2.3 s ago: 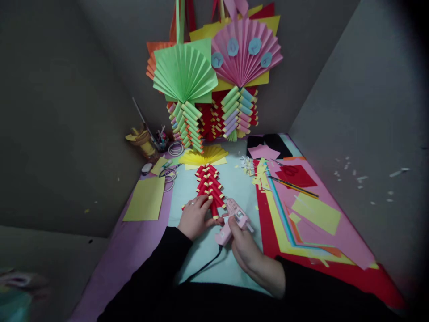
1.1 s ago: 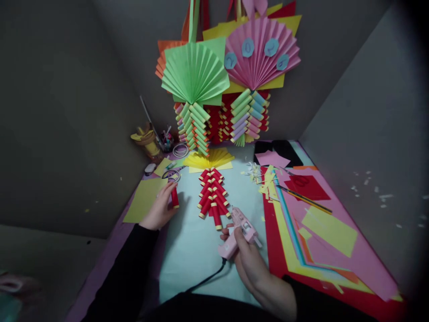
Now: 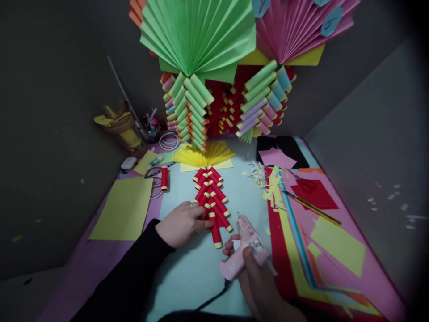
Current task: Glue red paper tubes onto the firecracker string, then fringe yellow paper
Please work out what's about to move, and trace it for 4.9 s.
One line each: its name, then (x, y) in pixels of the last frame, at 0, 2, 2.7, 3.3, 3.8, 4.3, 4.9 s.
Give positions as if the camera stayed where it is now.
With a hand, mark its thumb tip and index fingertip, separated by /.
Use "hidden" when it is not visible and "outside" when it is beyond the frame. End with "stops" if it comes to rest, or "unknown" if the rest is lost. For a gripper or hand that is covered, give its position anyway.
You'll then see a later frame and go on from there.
pink hot glue gun: (247, 245) hidden hidden (170, 213) (119, 216) stops
red paper tube with yellow ends: (217, 233) (213, 238) (176, 183) (173, 187) stops
left hand: (206, 227)/(215, 225) (215, 273)/(216, 264) (186, 204)/(186, 203) (157, 263)/(161, 257) (117, 247)/(116, 234) (191, 193)/(197, 183) (200, 202)/(203, 188)

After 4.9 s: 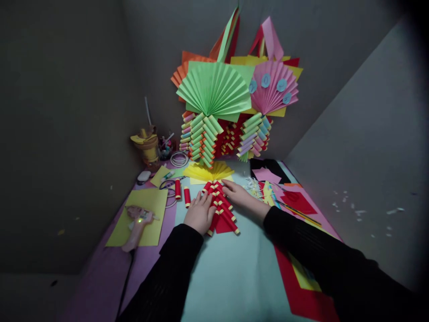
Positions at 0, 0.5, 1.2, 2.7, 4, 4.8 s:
red firecracker string with yellow paper fan: (216, 193) (219, 203) (225, 229) (245, 196) (289, 160) (287, 159)
left hand: (214, 207)/(213, 196) (213, 206)/(215, 205) (206, 198)/(206, 194) (191, 189)/(192, 185) (204, 195)/(203, 192) (202, 194)/(202, 191)

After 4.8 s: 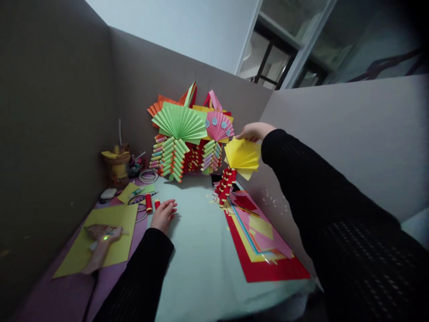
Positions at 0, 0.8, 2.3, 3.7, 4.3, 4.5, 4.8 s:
red firecracker string with yellow paper fan: (233, 170) (238, 166) (207, 157) (207, 218) (197, 221) stops
left hand: (175, 202)/(174, 201) (174, 202)/(174, 201) (174, 202)/(172, 201) (163, 198)/(164, 199) (173, 203)/(169, 199) (181, 209)/(180, 208) (183, 213)/(182, 218)
right hand: (234, 141)/(240, 138) (248, 132)/(254, 132) (217, 122)/(213, 119) (208, 171)/(204, 172) (209, 206)/(210, 208) (224, 257)/(226, 249) (224, 261)/(223, 256)

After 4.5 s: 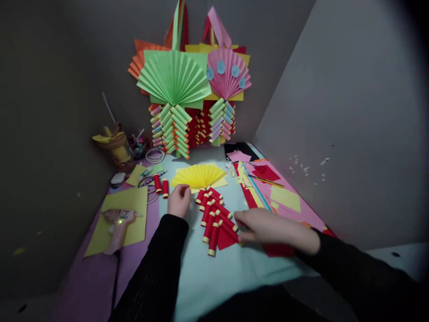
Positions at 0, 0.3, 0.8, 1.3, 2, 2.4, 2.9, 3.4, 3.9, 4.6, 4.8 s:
red firecracker string with yellow paper fan: (210, 199) (210, 198) (204, 178) (203, 178) (203, 178) (203, 178) (203, 178) (203, 176) (207, 178) stops
red-handled scissors: (257, 169) (257, 169) (257, 169) (257, 169) (259, 165) (263, 169) (226, 201) (227, 194) (233, 191) (238, 203) (246, 198)
left hand: (189, 189)/(188, 188) (193, 193)/(192, 197) (198, 194)/(196, 199) (209, 202)/(210, 199) (205, 198)/(206, 197) (197, 196)/(197, 202) (196, 196)/(196, 202) (201, 192)/(197, 193) (209, 196)/(215, 195) (216, 198)/(222, 200) (222, 202)/(222, 199)
right hand: (240, 238)/(241, 229) (240, 239)/(239, 234) (229, 202)/(230, 200) (272, 183)/(270, 184) (261, 169)/(262, 169) (266, 170)/(265, 171) (231, 204)/(228, 199) (232, 199)/(231, 193) (234, 201)/(236, 193) (238, 213)/(238, 204) (257, 208)/(239, 214)

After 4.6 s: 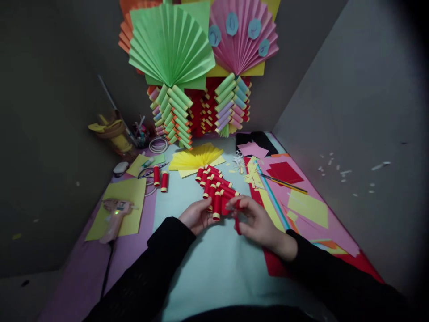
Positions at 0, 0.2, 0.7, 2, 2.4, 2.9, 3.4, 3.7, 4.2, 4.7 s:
red-handled scissors: (236, 212) (245, 208) (226, 230) (227, 230) (228, 228) (227, 228) (227, 226) stops
left hand: (214, 199)/(221, 202) (219, 206)/(220, 201) (202, 189)/(214, 191) (212, 194)/(214, 192) (217, 197)/(217, 195) (216, 198)/(216, 196) (217, 199)/(216, 197) (218, 199)/(218, 199) (217, 199)/(217, 198) (213, 197)/(214, 196)
right hand: (234, 224)/(235, 212) (256, 227)/(234, 225) (227, 239)/(221, 256) (221, 240)/(221, 252) (222, 239)/(221, 251) (220, 242)/(221, 250) (220, 240)/(222, 246) (221, 237)/(222, 244) (221, 238)/(224, 243) (224, 235)/(223, 245)

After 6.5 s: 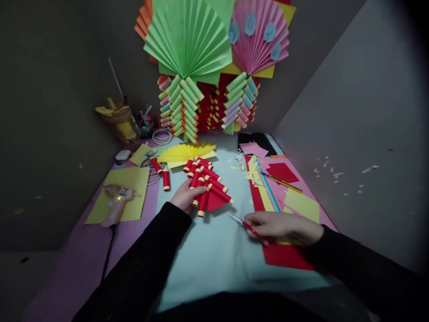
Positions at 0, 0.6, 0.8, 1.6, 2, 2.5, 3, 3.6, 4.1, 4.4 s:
red-handled scissors: (244, 224) (240, 214) (242, 215) (240, 214) (237, 213) (237, 213) (235, 213) (234, 213) (245, 213) (240, 197)
left hand: (210, 188)/(206, 179) (210, 190)/(208, 181) (210, 190)/(208, 181) (212, 191)/(209, 182) (212, 191)/(210, 183) (214, 191)/(213, 185) (215, 192)/(214, 186) (214, 190)/(213, 184) (208, 184)/(208, 179) (208, 184)/(208, 179)
right hand: (247, 235)/(255, 233) (241, 224)/(250, 225) (244, 225)/(252, 225) (242, 224)/(249, 225) (238, 223)/(247, 224) (235, 220)/(244, 223) (232, 218)/(241, 220) (233, 221)/(242, 225) (253, 222)/(254, 221) (249, 202)/(245, 202)

